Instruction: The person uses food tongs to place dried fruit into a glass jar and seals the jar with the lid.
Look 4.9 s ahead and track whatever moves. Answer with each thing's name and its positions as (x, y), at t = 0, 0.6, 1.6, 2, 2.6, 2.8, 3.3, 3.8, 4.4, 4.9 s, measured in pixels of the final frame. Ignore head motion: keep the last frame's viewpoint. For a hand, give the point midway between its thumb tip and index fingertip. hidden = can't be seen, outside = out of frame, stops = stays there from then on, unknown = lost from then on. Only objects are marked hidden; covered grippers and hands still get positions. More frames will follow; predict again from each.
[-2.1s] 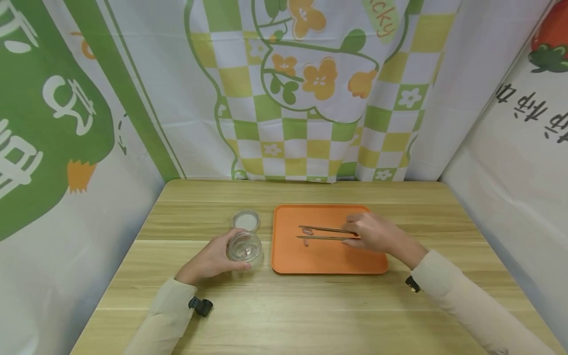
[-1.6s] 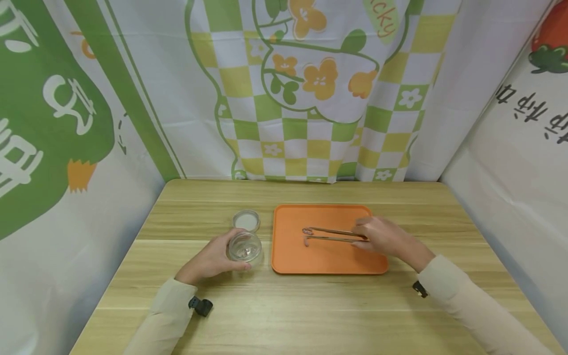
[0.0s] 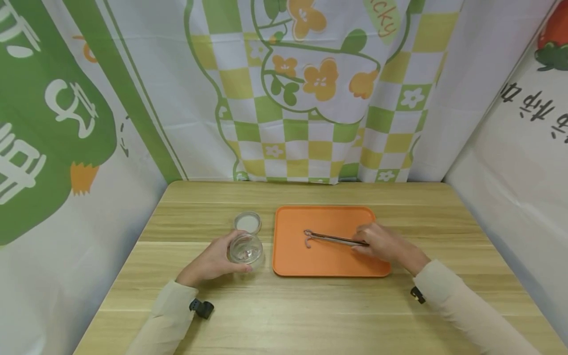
metal food tongs: (350, 242) (354, 240) (341, 238) (327, 238) (306, 237) (301, 239) (292, 241) (298, 241) (311, 233) (330, 227)
small dried fruit piece: (311, 236) (314, 233) (298, 231) (284, 233) (261, 235) (256, 237) hidden hidden hidden hidden
right hand: (344, 248) (349, 246) (337, 244) (325, 244) (300, 242) (300, 245) (293, 247) (297, 246) (308, 236) (325, 228)

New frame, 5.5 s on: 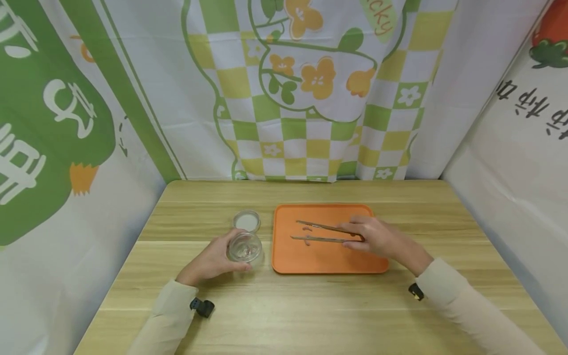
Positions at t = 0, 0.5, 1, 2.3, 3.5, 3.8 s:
metal food tongs: (337, 235) (344, 243) (348, 245) (347, 243) (326, 234) (315, 235)
curved dried fruit piece: (306, 241) (306, 241) (306, 241) (304, 238) (282, 231) (270, 233)
right hand: (331, 237) (335, 243) (338, 246) (338, 243) (321, 237) (311, 237)

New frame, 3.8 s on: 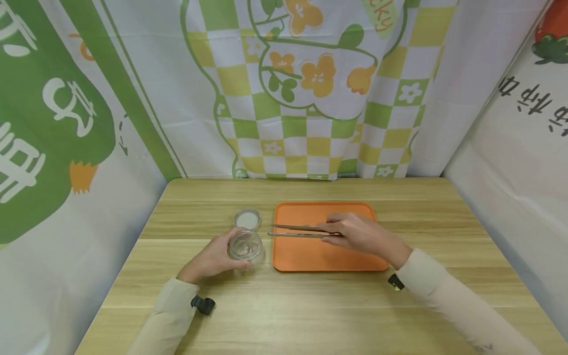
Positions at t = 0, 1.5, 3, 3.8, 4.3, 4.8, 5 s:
metal food tongs: (315, 233) (314, 231) (346, 235) (347, 236) (348, 232) (342, 229) (339, 229)
right hand: (311, 235) (308, 233) (337, 237) (337, 237) (339, 234) (337, 232) (333, 232)

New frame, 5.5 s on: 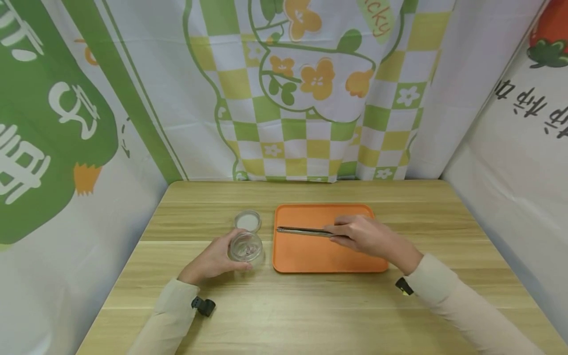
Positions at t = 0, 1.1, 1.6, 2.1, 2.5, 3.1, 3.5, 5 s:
metal food tongs: (321, 233) (290, 241) (307, 234) (341, 231) (364, 230) (394, 230) (412, 230) (416, 233)
right hand: (319, 236) (285, 242) (301, 237) (333, 233) (356, 233) (383, 232) (400, 230) (402, 231)

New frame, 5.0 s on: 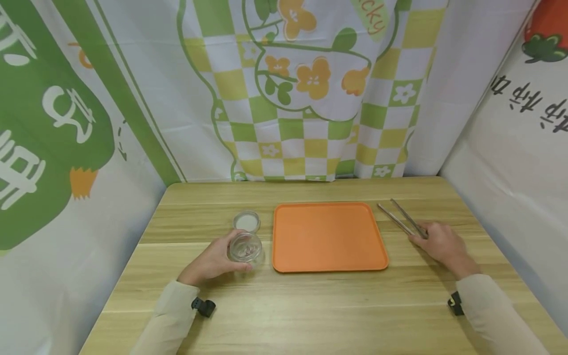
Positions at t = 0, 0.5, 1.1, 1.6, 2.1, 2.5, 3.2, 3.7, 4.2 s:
left hand: (245, 248) (245, 248) (245, 248) (245, 247) (245, 247) (245, 247) (222, 229) (227, 223) (233, 221)
right hand: (401, 228) (393, 224) (322, 229) (274, 236) (248, 245) (241, 251) (242, 250) (246, 249) (247, 249)

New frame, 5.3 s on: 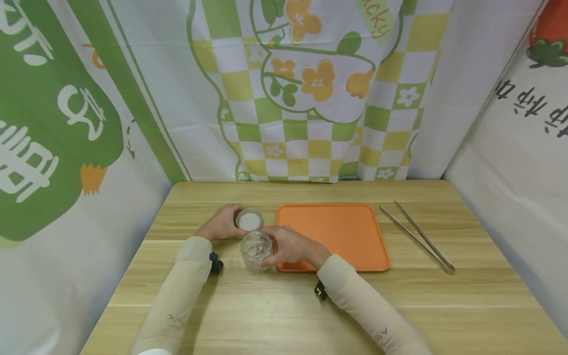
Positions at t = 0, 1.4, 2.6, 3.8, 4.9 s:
round jar lid: (249, 221) (227, 233) (233, 228) (245, 235) (247, 237)
left hand: (242, 221) (221, 232) (229, 228) (240, 232) (242, 234)

